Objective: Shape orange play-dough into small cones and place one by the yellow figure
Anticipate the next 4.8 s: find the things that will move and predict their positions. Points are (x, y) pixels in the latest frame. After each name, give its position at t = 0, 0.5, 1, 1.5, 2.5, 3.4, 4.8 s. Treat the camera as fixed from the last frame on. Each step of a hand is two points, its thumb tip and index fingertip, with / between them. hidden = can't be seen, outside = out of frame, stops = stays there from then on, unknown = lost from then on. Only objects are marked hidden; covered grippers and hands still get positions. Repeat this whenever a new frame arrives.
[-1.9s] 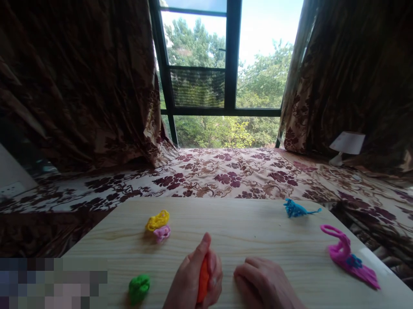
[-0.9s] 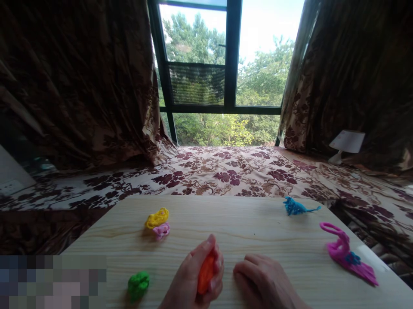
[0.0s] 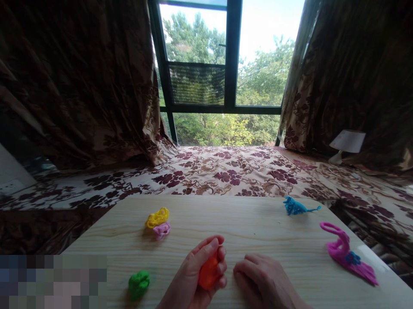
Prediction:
orange play-dough lump: (208, 270) (213, 274) (233, 260) (236, 275) hidden hidden hidden
left hand: (220, 243)/(219, 241) (214, 237)/(226, 255) (238, 264)/(233, 245) (233, 263)/(240, 261) (202, 233)/(208, 229) stops
right hand: (241, 276)/(241, 285) (242, 276)/(242, 286) (254, 247)/(246, 241) (233, 243)/(226, 237) (232, 305)/(220, 291) outside/(215, 291) (247, 308)/(230, 283)

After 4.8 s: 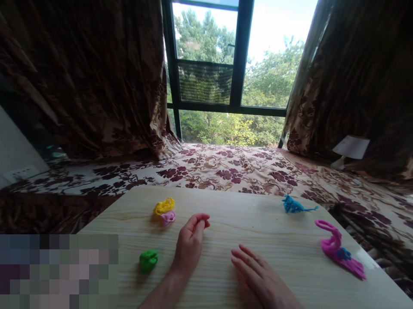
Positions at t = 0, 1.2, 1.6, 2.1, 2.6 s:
right hand: (243, 286)/(229, 264) (217, 306)/(207, 294) (244, 269)/(231, 256) (219, 298)/(210, 271) (251, 308)/(235, 288)

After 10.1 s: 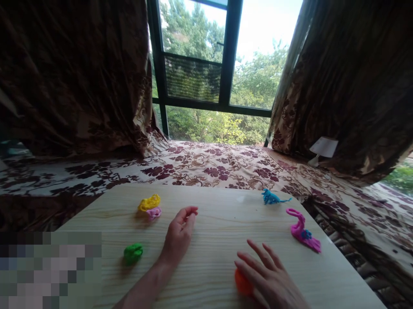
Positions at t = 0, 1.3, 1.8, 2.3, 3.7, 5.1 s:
orange play-dough lump: (243, 282) (215, 226) (215, 226) (214, 226) (198, 228) (221, 229)
magenta play-dough swan figure: (303, 233) (299, 224) (275, 207) (276, 210) stops
left hand: (196, 214)/(197, 209) (217, 219)/(221, 217) (219, 219)/(223, 218) (215, 219)/(218, 213) (205, 207)/(205, 224) (218, 220)/(226, 223)
right hand: (252, 292)/(236, 261) (300, 226)/(295, 215) (276, 211)/(272, 200) (247, 232)/(235, 220) (231, 242)/(221, 238) (226, 244)/(226, 218)

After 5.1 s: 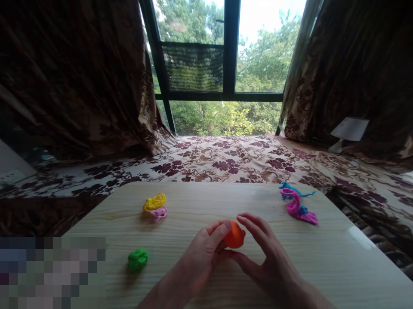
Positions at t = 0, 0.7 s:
left hand: (229, 223)/(239, 226) (241, 234)/(243, 224)

